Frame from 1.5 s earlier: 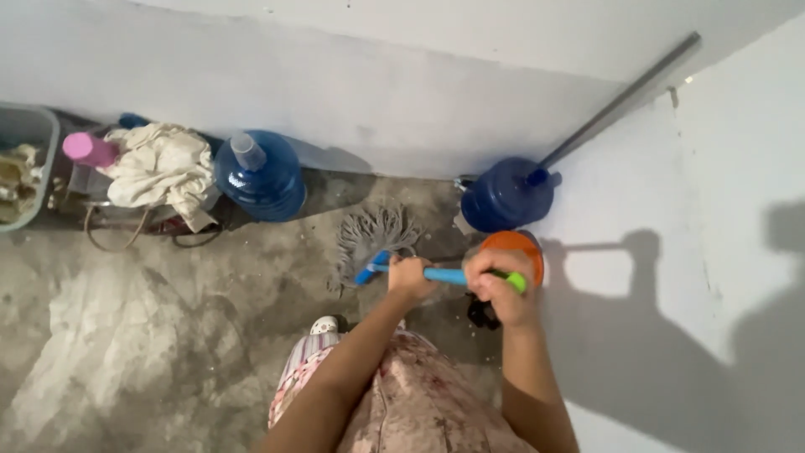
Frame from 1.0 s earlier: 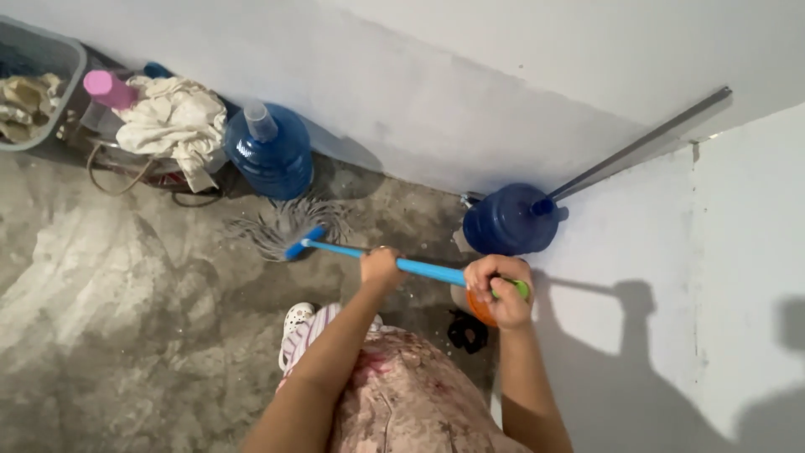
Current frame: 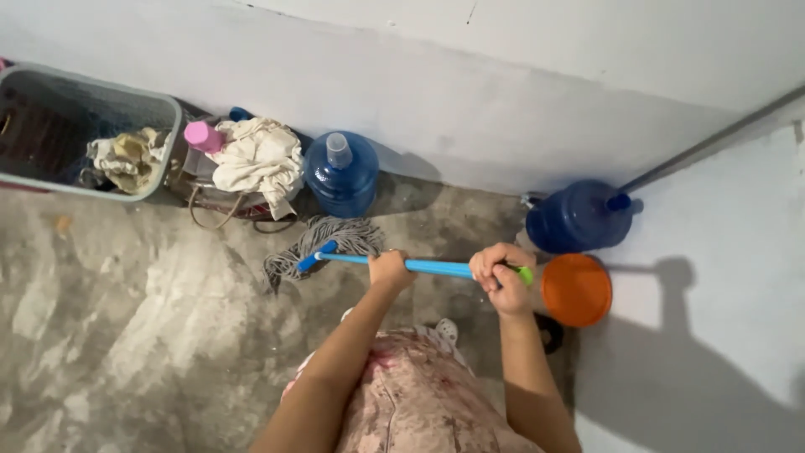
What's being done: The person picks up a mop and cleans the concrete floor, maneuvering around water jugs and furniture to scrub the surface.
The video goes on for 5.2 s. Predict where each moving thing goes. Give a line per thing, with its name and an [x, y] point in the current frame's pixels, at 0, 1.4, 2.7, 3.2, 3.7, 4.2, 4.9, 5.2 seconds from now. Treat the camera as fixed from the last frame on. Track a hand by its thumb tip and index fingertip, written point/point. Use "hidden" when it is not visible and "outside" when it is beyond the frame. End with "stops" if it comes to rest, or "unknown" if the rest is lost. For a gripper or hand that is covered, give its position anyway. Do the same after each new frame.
blue-handled string mop: [384, 262] [342, 282] [384, 293] [403, 291] [369, 283] [425, 303] [381, 299] [421, 324]
left hand: [414, 268]/[410, 265] [388, 291]/[385, 284] [427, 313]/[420, 300] [436, 312]/[435, 299] [404, 295]/[400, 288] [446, 322]/[444, 314] [403, 306]/[401, 292] [433, 330]/[428, 323]
right hand: [495, 266]/[490, 273] [458, 307]/[445, 317] [467, 342]/[460, 350] [450, 317]/[445, 322] [471, 313]/[459, 322] [432, 334]/[429, 337] [487, 330]/[477, 332] [545, 375]/[529, 373]

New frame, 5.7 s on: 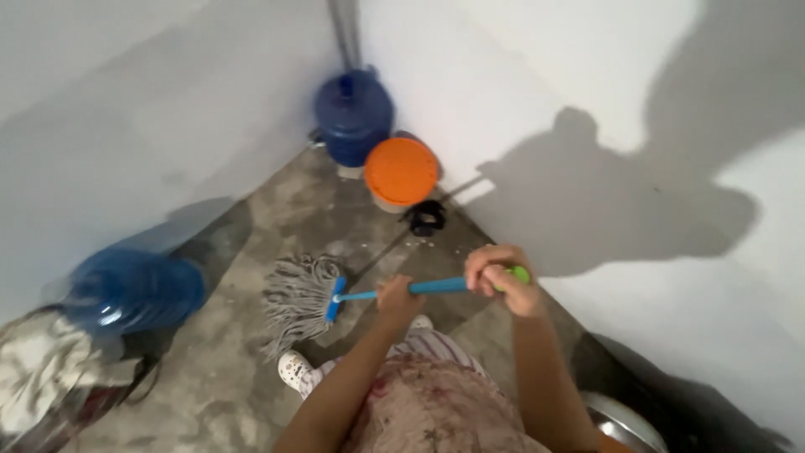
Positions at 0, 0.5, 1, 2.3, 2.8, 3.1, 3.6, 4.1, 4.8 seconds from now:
blue-handled string mop: [395, 291] [555, 271] [568, 214] [596, 186] [700, 234] [632, 204] [560, 196] [564, 205] [554, 197]
left hand: [419, 289]/[413, 284] [556, 300]/[560, 296] [564, 254]/[561, 253] [582, 224]/[594, 205] [680, 304]/[684, 305] [605, 253]/[624, 248] [551, 239]/[545, 237] [553, 245]/[550, 241] [551, 236]/[546, 234]
right hand: [491, 270]/[474, 281] [654, 280]/[637, 280] [702, 220]/[693, 223] [724, 176]/[741, 200] outside [746, 175]/[755, 201] [666, 186]/[659, 211] [683, 221]/[669, 234] [674, 197]/[661, 211]

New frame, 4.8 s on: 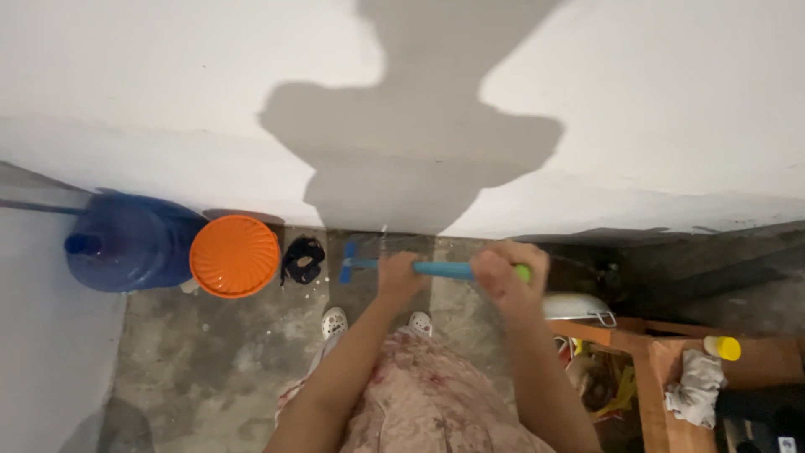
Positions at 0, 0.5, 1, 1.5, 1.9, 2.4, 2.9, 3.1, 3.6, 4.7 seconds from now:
blue-handled string mop: [399, 267] [432, 280] [408, 279] [423, 281] [456, 292] [396, 284] [432, 294] [420, 290] [383, 292] [460, 283]
left hand: [426, 268]/[421, 266] [458, 288]/[460, 284] [431, 283]/[423, 279] [440, 285]/[442, 275] [462, 283]/[470, 280] [417, 291]/[413, 284] [449, 310]/[450, 297] [439, 308]/[438, 291] [407, 308]/[404, 298] [467, 293]/[458, 290]
right hand: [492, 255]/[490, 278] [511, 300]/[509, 319] [481, 277]/[488, 305] [482, 290]/[487, 299] [440, 295]/[457, 310] [466, 305]/[485, 324] [433, 345]/[462, 365] [426, 335]/[450, 357] [459, 326]/[461, 343] [573, 304]/[573, 316]

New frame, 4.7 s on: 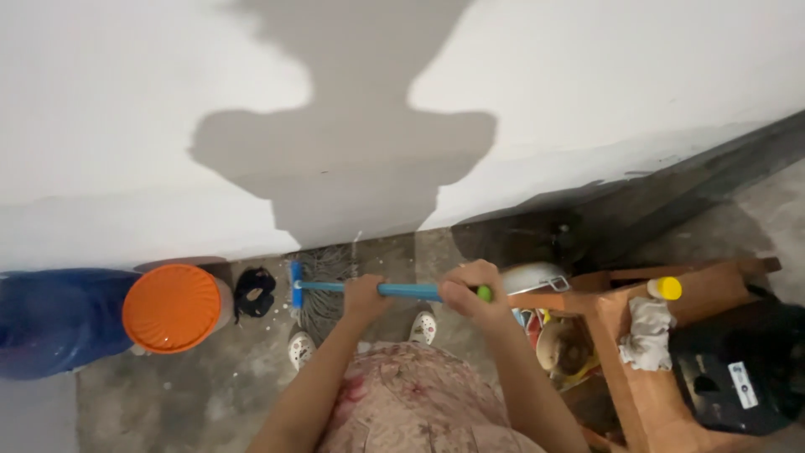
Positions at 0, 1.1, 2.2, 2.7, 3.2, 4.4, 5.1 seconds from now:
blue-handled string mop: [364, 288] [431, 275] [408, 290] [464, 289] [399, 288] [419, 280] [492, 263]
left hand: [393, 292]/[384, 292] [446, 267]/[437, 275] [429, 287]/[419, 287] [477, 310]/[470, 301] [419, 284]/[413, 281] [431, 283]/[425, 273] [506, 267]/[495, 274]
right hand: [446, 291]/[452, 303] [540, 260]/[545, 274] [500, 303]/[507, 303] [461, 345]/[484, 350] [476, 282]/[494, 296] [505, 281]/[517, 285] [594, 263]/[600, 271]

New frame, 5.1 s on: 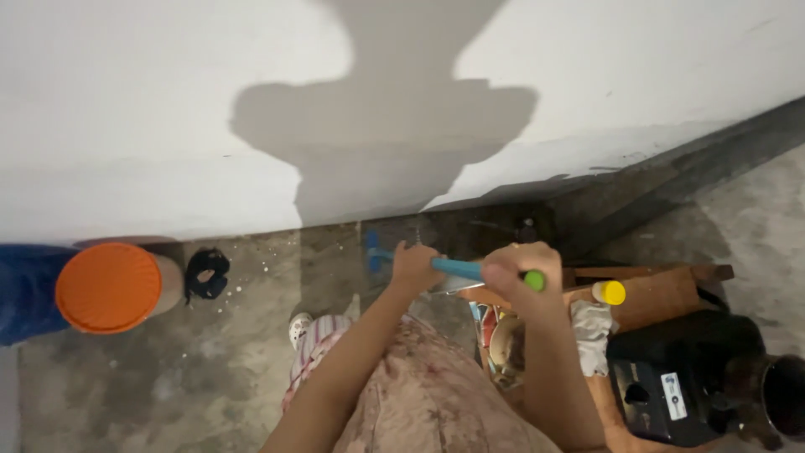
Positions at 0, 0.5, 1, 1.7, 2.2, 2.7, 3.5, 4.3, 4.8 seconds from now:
blue-handled string mop: [415, 260] [419, 261] [452, 261] [462, 262] [417, 256] [474, 260] [420, 267] [529, 244] [437, 351]
left hand: [445, 263]/[436, 269] [442, 271]/[436, 267] [477, 264]/[467, 270] [490, 279]/[483, 273] [440, 263]/[430, 262] [491, 287]/[486, 280] [438, 285]/[431, 279] [521, 294]/[515, 288] [405, 392]/[404, 388]
right hand: [491, 272]/[497, 281] [533, 260]/[529, 263] [556, 267]/[567, 293] [557, 274]/[560, 293] [531, 242]/[544, 268] [595, 273]/[608, 309] [546, 250]/[558, 275] [757, 340]/[702, 366] outside

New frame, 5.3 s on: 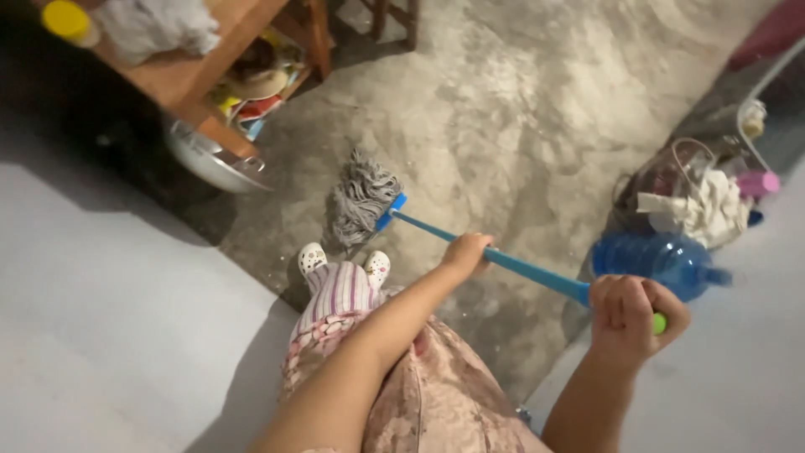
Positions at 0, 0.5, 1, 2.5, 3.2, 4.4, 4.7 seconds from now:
blue-handled string mop: [467, 245] [429, 242] [403, 248] [376, 255] [393, 259] [395, 270] [359, 241]
left hand: [495, 253]/[490, 251] [442, 254]/[442, 249] [420, 271]/[423, 268] [401, 270]/[400, 266] [409, 272]/[414, 269] [410, 275]/[411, 274] [377, 249]/[377, 241]
right hand: [632, 281]/[635, 322] [609, 283]/[601, 309] [499, 321]/[507, 358] [489, 344]/[477, 379] [436, 330]/[447, 369] [452, 319]/[454, 356] [461, 304]/[457, 334]

